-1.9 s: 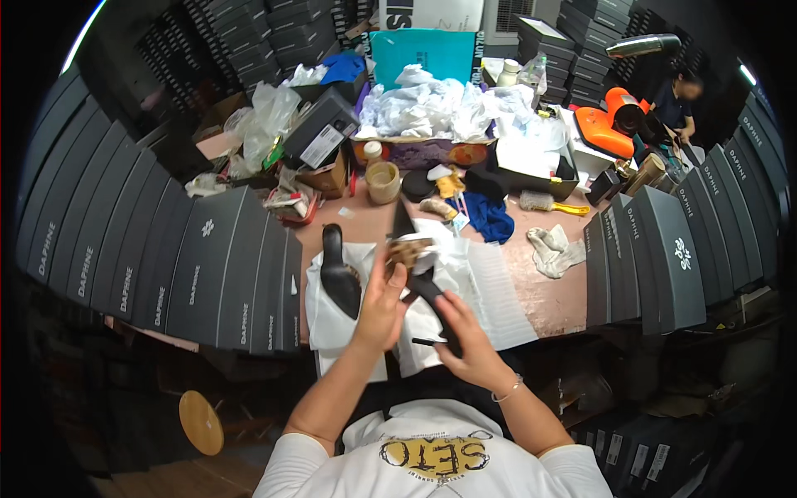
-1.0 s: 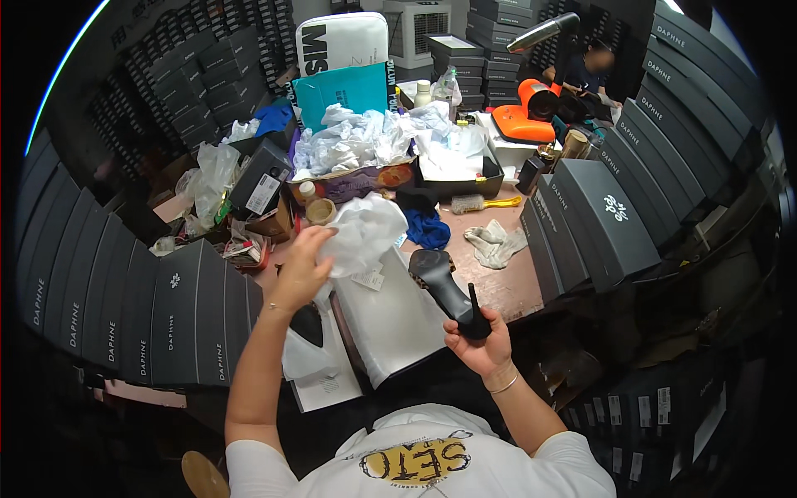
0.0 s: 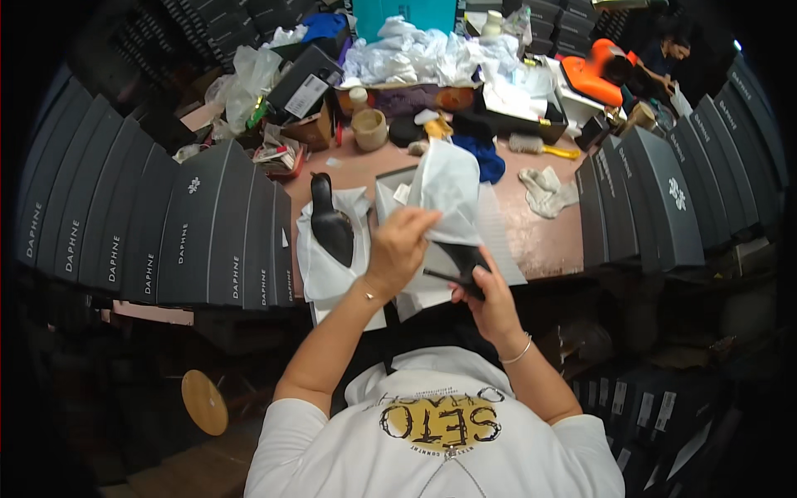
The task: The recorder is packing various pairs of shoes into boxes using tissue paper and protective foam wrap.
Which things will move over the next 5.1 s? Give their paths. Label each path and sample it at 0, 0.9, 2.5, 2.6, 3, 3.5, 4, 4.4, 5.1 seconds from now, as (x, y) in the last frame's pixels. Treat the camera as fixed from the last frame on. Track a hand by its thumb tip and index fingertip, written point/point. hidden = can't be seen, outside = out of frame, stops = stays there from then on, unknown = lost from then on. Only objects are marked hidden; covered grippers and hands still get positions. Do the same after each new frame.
black high heel with leopard trim: (330, 224) (326, 211) (392, 294) (388, 302) (374, 303) hidden hidden hidden hidden
white tissue shoe bag: (448, 193) (536, 212) (543, 215) stops
white tissue shoe bag: (331, 258) (331, 258) (344, 248) (341, 249) (341, 227) (371, 239) (387, 248) (370, 256) (413, 250)
grey shoebox base with white interior: (406, 218) (406, 218) (406, 218) (406, 218) (406, 218) (406, 218) (406, 218) (406, 218) (424, 236)
left hand: (420, 235)/(436, 211) (349, 225)/(312, 208) (327, 289)/(319, 272) (329, 289)/(324, 268) (354, 290)/(352, 269) (390, 308)/(393, 290) (433, 326)/(437, 309) (353, 289)/(369, 275) (405, 307)/(414, 319)
right hand: (477, 268)/(471, 247) (508, 251)/(510, 235) (408, 290)/(385, 271) (405, 295)/(382, 278) (382, 276)/(371, 257) (389, 268)/(380, 251) (393, 236)/(380, 224) (354, 287)/(353, 255) (425, 259)/(420, 224)

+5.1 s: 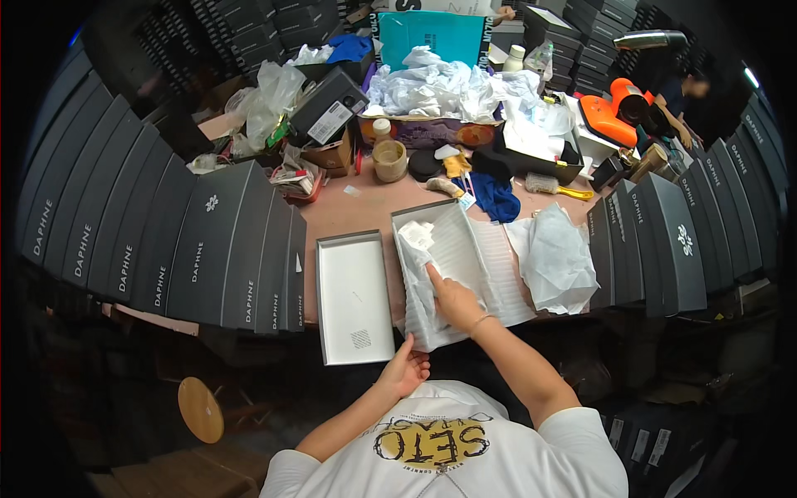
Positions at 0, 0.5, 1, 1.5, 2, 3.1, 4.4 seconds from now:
white tissue shoe bag: (555, 259) (555, 259) (556, 258) (575, 234) (351, 335) (442, 273) (430, 277)
white tissue shoe bag: (430, 286) (393, 297) (446, 292) (450, 303) (442, 305) hidden hidden
grey shoebox lid with white emblem: (355, 298) (355, 298) (355, 298) (355, 298) (355, 298) (355, 298) (361, 216)
white ribbed foam sheet: (501, 271) (501, 271) (501, 271) (501, 271) (501, 271) (501, 271) (439, 312)
left hand: (417, 340)/(424, 353) (430, 335)/(426, 327) (449, 296)/(440, 280) (453, 265)/(451, 259) (381, 343)/(383, 308) (428, 319)/(425, 296) (382, 302)/(392, 304)
right hand: (440, 296)/(439, 261) (433, 317)/(431, 293) (574, 287)/(588, 253) (598, 200)/(583, 180) (427, 411)/(400, 396) (466, 286)/(456, 261) (453, 278)/(447, 259)

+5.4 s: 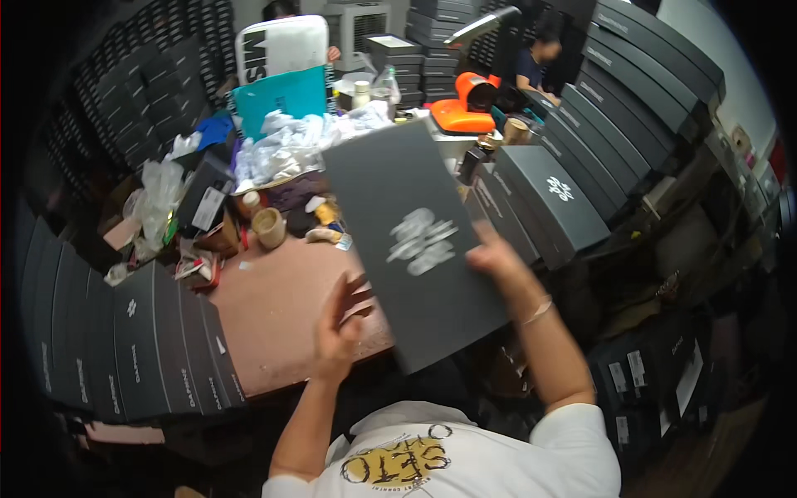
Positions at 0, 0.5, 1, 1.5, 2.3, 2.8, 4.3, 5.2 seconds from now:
grey shoebox lid with white emblem: (417, 243) (585, 167) stops
grey Daphne shoebox lid: (137, 336) (140, 346) (260, 324) (338, 301) (280, 366) stops
grey shoebox base with barcode label: hidden (182, 363) (269, 335) (374, 362) (355, 312) (338, 303) (339, 314) (339, 314)
white ribbed foam sheet: hidden hidden hidden hidden (393, 268) (362, 220) (390, 273) (390, 273)
white tissue shoe bag: hidden hidden hidden hidden (369, 308) (369, 308) (375, 344) (311, 333)
left hand: (361, 320)/(351, 279) (145, 372)/(131, 373) (262, 380)/(241, 370) (302, 356)/(291, 338) (378, 379)/(372, 370) (318, 303)/(312, 313) (299, 342)/(323, 326) (243, 324)/(260, 307)
right hand: (479, 252)/(468, 232) (391, 277)/(370, 245) (315, 345)/(314, 329) (389, 301)/(380, 305) (433, 342)/(431, 341) (378, 295)/(367, 285) (369, 319)/(362, 317) (353, 383)/(339, 358)

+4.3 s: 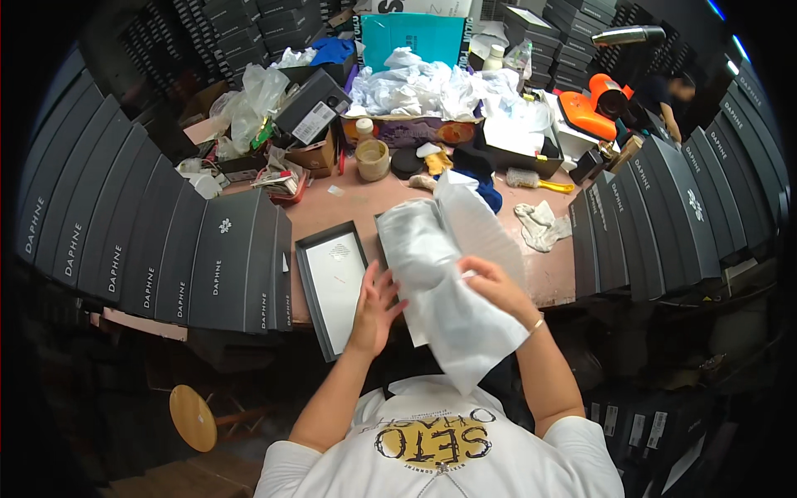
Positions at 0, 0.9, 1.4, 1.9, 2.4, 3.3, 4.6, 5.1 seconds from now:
white tissue shoe bag: (458, 311) (371, 271) (390, 293) (324, 249) stops
black sandal with rhinestone strap: hidden hidden hidden (445, 265) (406, 295) (402, 300) (393, 336) (408, 357)
left hand: (374, 286)/(400, 276) (315, 252)/(337, 239) (315, 257)/(329, 243) (389, 285)/(359, 227) (402, 301)/(373, 260) (370, 284)/(369, 245) (397, 326)/(360, 280) (410, 366)/(390, 309)
right hand: (455, 283)/(447, 279) (421, 344)/(420, 316) (413, 321)/(405, 297) (466, 298)/(474, 272) (423, 339)/(433, 303) (432, 341)/(435, 304) (422, 358)/(413, 338) (410, 327)/(403, 297)

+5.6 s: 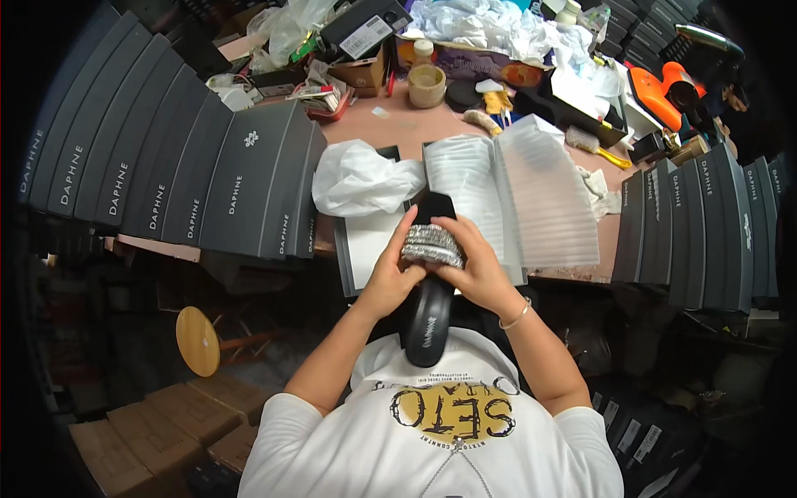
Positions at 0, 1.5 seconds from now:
black sandal with rhinestone strap: (431, 268) (570, 216)
left hand: (425, 264)/(410, 209) (489, 257)/(493, 233)
right hand: (439, 271)/(438, 222) (576, 237)/(573, 217)

